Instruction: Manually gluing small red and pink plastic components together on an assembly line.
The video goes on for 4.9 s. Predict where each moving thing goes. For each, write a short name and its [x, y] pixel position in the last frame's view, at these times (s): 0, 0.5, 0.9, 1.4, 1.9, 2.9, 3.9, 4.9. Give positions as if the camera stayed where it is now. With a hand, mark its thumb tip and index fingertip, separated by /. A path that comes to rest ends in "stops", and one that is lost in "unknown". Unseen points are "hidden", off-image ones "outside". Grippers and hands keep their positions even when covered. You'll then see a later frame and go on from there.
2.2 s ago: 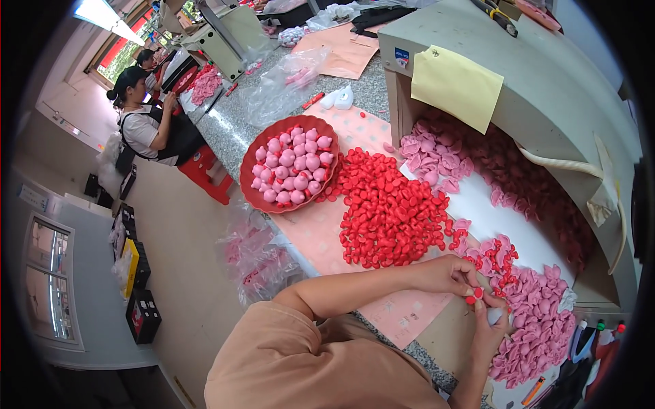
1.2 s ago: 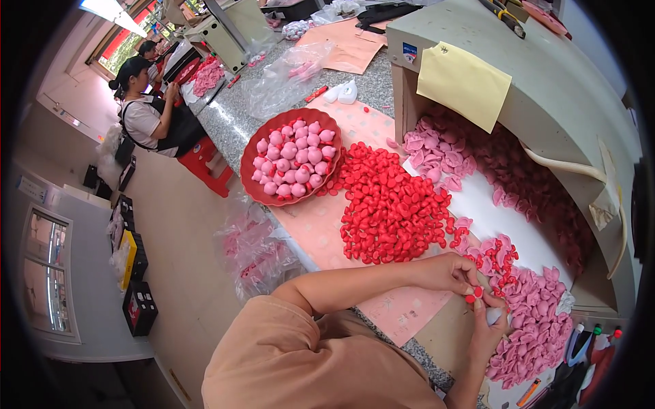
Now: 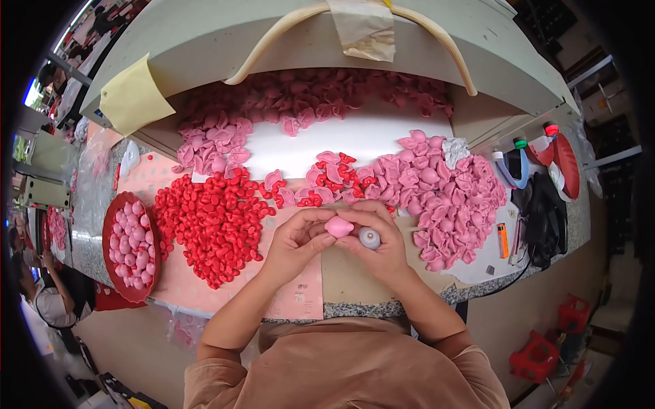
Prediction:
small translucent glue bottle: [369, 238] [368, 241] [370, 243] [367, 243] [366, 246] [361, 243] [361, 226] [368, 229]
round pink toy body with red feet: [339, 226] [337, 231] [340, 232] [339, 232] [342, 234] [338, 233] [340, 212] [347, 215]
left hand: [330, 239]/[332, 214] [330, 242]/[330, 217] [329, 239]/[333, 217] [328, 240]/[328, 223] [330, 242]/[331, 231] [320, 231]/[323, 218] [316, 218]/[324, 207] [324, 218]/[333, 209]
right hand: [340, 242]/[343, 213] [337, 244]/[342, 218] [340, 247]/[346, 218] [338, 247]/[342, 220] [338, 246]/[343, 220] [333, 247]/[338, 218] [333, 226]/[337, 206] [336, 228]/[345, 208]

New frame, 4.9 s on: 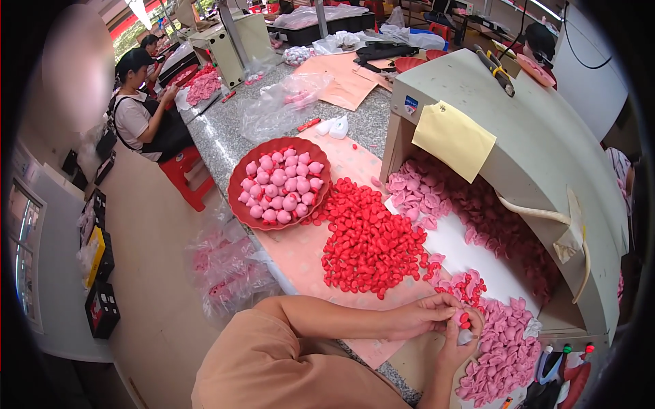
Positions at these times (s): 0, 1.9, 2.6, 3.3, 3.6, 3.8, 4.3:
round pink toy body with red feet: [463, 319] [462, 319] [456, 319] [455, 312] [456, 314] [454, 317] [450, 310]

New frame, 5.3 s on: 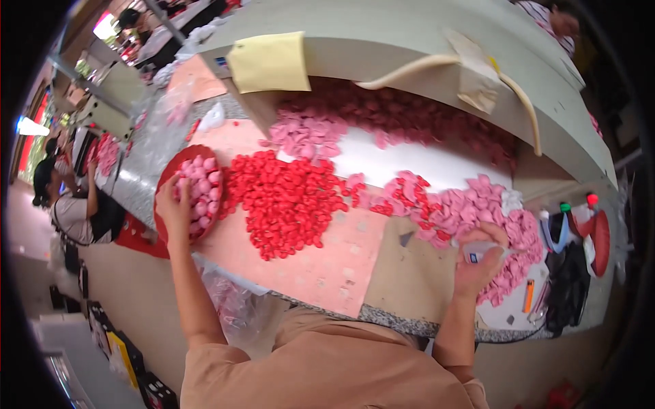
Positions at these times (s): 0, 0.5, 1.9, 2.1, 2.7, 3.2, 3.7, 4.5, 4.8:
small translucent glue bottle: [479, 252] [488, 241] [437, 229] [456, 228] [451, 239] [446, 239] stops
pink half shell with red feet: [382, 206] [395, 207] [384, 204] [385, 204] [392, 215] stops
left hand: [187, 182]/[178, 174] [398, 220]/[402, 194] [375, 209]/[382, 186] [376, 204]/[391, 183] [381, 208]/[398, 198] stops
right hand: [502, 247]/[483, 224] [471, 228]/[489, 215] [430, 231]/[430, 221] [463, 231]/[456, 226] [445, 239]/[455, 231] [436, 238]/[449, 230] [432, 240]/[445, 231] stops

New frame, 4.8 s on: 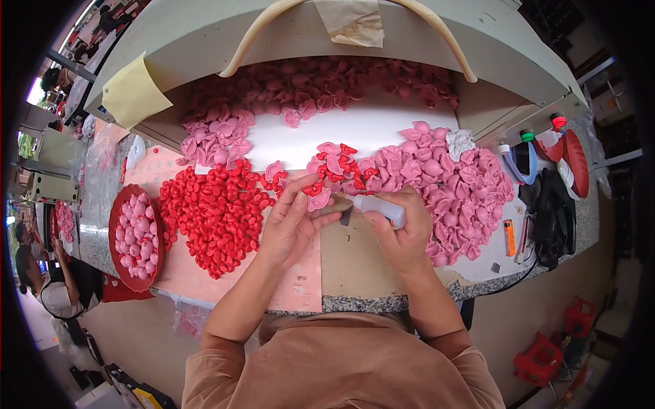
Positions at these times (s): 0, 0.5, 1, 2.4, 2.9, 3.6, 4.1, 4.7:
small translucent glue bottle: [381, 210] [379, 212] [378, 213] [370, 220] stops
pink half shell with red feet: [317, 196] [317, 196] [316, 194] [322, 189] [322, 186] [318, 183] stops
left hand: [302, 196]/[315, 175] [301, 196]/[313, 176] [301, 195]/[314, 176] [308, 198]/[309, 169] stops
right hand: [364, 213]/[382, 197] [361, 218]/[381, 199] [361, 218]/[380, 200] [346, 231]/[374, 206] [348, 229]/[372, 206] [345, 231]/[369, 211] [348, 231]/[371, 208] [349, 227]/[370, 207]

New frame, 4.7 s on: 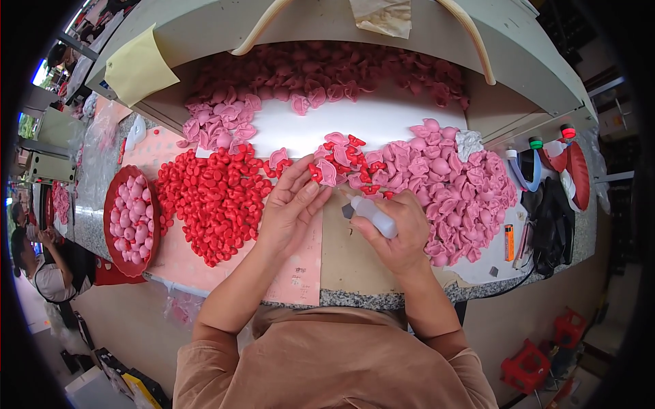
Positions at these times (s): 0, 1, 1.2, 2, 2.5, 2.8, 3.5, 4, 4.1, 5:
small translucent glue bottle: [375, 217] [378, 214] [378, 214] [392, 208] [388, 208] [395, 208] [437, 208] [391, 235] [385, 249] [402, 237]
pink half shell with red feet: [324, 173] [332, 179] [332, 179] [334, 191] [335, 193] [335, 193] [308, 181] [314, 180] [313, 178] [338, 189]
plain pink half shell: hidden hidden hidden hidden hidden hidden hidden [370, 219] [364, 235] [374, 218]
left hand: [313, 186]/[311, 157] [318, 189]/[320, 158] [318, 191]/[320, 161] [315, 192]/[329, 168] [316, 190]/[332, 168] [316, 189]/[332, 168] [284, 171]/[310, 160] [288, 170]/[317, 161] [289, 170]/[316, 160] [315, 187]/[334, 169]

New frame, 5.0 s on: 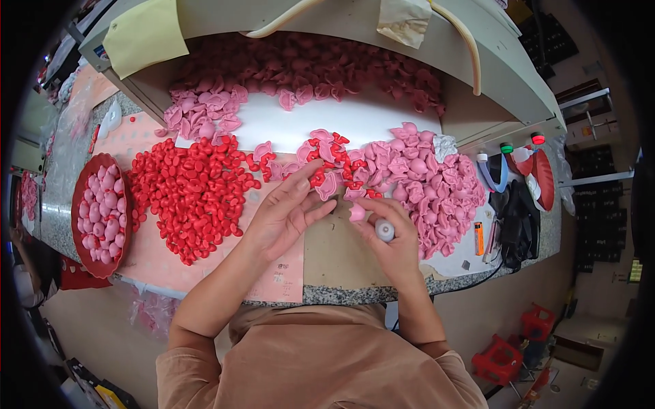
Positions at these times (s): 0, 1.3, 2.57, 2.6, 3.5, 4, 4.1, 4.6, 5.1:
small translucent glue bottle: [385, 230] [377, 220] [359, 229] [361, 229] [361, 209] [369, 211] [370, 212] [365, 213] [357, 216]
pink half shell with red feet: [323, 183] [336, 200] [327, 221] [328, 220] [332, 200] [335, 200] [334, 201] [322, 200] [320, 205]
plain pink half shell: [357, 213] [345, 205] [335, 221] [335, 221] [334, 195] [337, 195] [336, 196] [327, 199] [328, 203]
left hand: [303, 180]/[319, 164] [325, 214]/[325, 185] [331, 233]/[338, 213] [331, 232]/[338, 214] [313, 199]/[320, 195] [315, 199]/[323, 195] [311, 201]/[317, 197] [308, 207]/[306, 196] [318, 219]/[316, 196]
right hand: [357, 229]/[360, 205] [340, 220]/[350, 192] [333, 238]/[345, 189] [332, 237]/[345, 189] [349, 207]/[349, 186] [353, 205]/[350, 187] [352, 208]/[352, 188] [325, 216]/[330, 190] [319, 220]/[327, 190]

